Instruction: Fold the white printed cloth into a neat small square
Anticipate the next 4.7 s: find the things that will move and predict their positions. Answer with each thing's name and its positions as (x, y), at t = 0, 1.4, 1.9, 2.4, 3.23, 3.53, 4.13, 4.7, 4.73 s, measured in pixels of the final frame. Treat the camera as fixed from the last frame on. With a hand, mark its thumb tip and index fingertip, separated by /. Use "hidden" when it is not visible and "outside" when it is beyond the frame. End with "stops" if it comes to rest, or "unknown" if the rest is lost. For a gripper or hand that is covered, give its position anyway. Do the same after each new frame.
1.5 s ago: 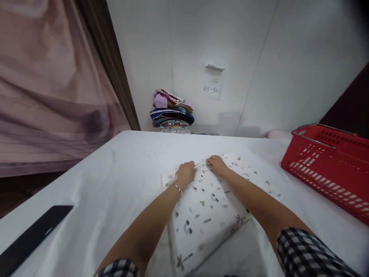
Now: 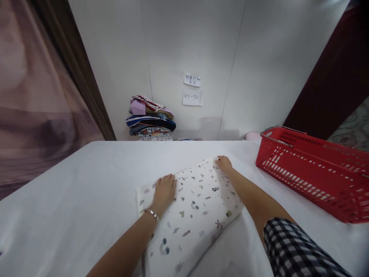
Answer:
white printed cloth: (191, 208) (191, 207) (191, 207) (191, 208) (188, 214) (188, 214) (193, 199) (175, 159) (179, 167)
left hand: (175, 181)/(176, 178) (173, 179)/(174, 181) (171, 176)/(171, 178) (171, 177)/(171, 179) (169, 184)/(163, 182) (167, 185)/(162, 182) (157, 174)/(154, 172) (135, 186)/(142, 185) (136, 196)/(144, 195)
right hand: (217, 161)/(217, 158) (218, 158)/(215, 157) (216, 157)/(214, 156) (204, 165)/(203, 158) (202, 168)/(194, 163) (203, 170)/(196, 165) (205, 155)/(207, 152) (224, 167)/(216, 164) (224, 174)/(214, 171)

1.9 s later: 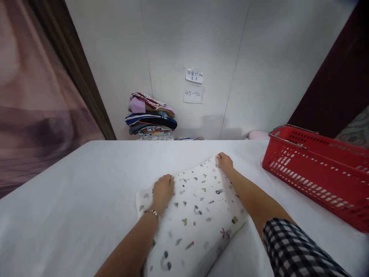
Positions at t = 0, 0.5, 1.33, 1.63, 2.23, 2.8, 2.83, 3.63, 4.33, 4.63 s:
white printed cloth: (194, 212) (194, 213) (191, 219) (191, 219) (196, 204) (177, 162) (181, 170) (179, 199) stops
left hand: (172, 178)/(173, 181) (172, 179)/(173, 182) (170, 187)/(164, 184) (168, 189)/(163, 185) (157, 177)/(154, 175) (132, 193)/(141, 191) (134, 203)/(143, 202) (102, 265)/(122, 243) (156, 234)/(158, 226) (155, 236)/(158, 227)
right hand: (219, 158)/(217, 156) (208, 166)/(206, 159) (205, 169)/(196, 163) (206, 171)/(198, 166) (208, 156)/(210, 152) (230, 170)/(221, 166) (229, 178)/(219, 174) (249, 216)/(237, 210) (241, 200)/(246, 205) (241, 203)/(247, 206)

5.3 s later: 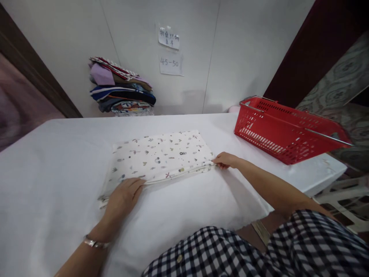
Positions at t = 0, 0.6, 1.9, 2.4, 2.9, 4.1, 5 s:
white printed cloth: (160, 158) (160, 158) (160, 159) (161, 160) (169, 161) stops
left hand: (143, 186)/(145, 182) (143, 186)/(146, 182) (143, 188)/(146, 184) (138, 190)/(145, 183) (106, 208)/(118, 195) (102, 210)/(99, 211) (100, 206)/(101, 198)
right hand: (211, 162)/(217, 163) (212, 161)/(217, 159) (212, 162)/(215, 160) (209, 163)/(206, 154) (203, 181)/(196, 170) (112, 196)/(107, 199) (147, 175)/(146, 166)

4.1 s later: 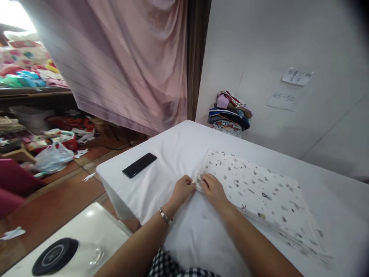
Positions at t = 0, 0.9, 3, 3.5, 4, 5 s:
white printed cloth: (258, 192) (252, 187) (243, 185) (245, 187) (254, 193) (245, 186)
left hand: (193, 185)/(192, 185) (193, 181)/(194, 176) (217, 170)/(214, 161) (217, 171)/(214, 162) (218, 172)/(215, 164) (205, 166)/(204, 162)
right hand: (202, 182)/(199, 181) (226, 185)/(226, 176) (296, 191)/(300, 197) (290, 177)/(291, 183) unknown

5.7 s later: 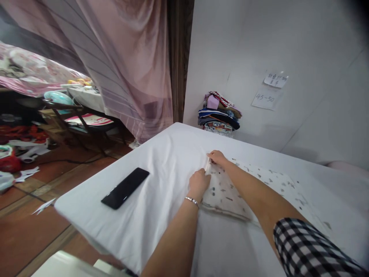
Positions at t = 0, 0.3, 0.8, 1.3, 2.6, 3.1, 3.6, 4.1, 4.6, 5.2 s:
white printed cloth: (254, 192) (258, 194) (264, 197) (256, 193) (248, 186) stops
left hand: (208, 176)/(205, 175) (209, 177)/(205, 174) (207, 178)/(206, 175) (205, 175)/(205, 172) (248, 213)/(247, 194) (244, 213)/(246, 194) stops
right hand: (209, 156)/(209, 158) (211, 164)/(208, 159) (209, 200)/(206, 187) (212, 221)/(208, 201) (330, 236)/(342, 246) (328, 239)/(339, 246) (330, 237)/(334, 233) (330, 244)/(335, 246) (337, 239)/(333, 237) (341, 239)/(334, 230)

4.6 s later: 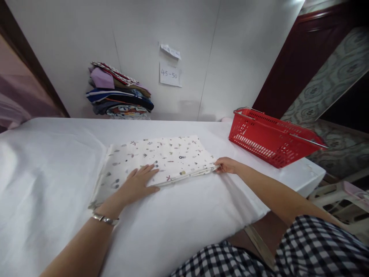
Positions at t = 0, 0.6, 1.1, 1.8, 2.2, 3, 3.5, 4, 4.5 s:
left hand: (157, 187)/(159, 170) (156, 187)/(158, 169) (205, 179)/(208, 161) (206, 159)/(204, 155) (207, 159)/(205, 155) (211, 159)/(211, 157) (212, 162)/(211, 163) (211, 161)/(211, 164) (209, 157)/(208, 160)
right hand: (214, 164)/(213, 164) (214, 163)/(212, 160) (214, 157)/(214, 158) (213, 157)/(212, 157) (212, 163)/(212, 157) (215, 161)/(217, 159) (217, 159)/(217, 159) (214, 160)/(214, 156) (216, 161)/(216, 155)

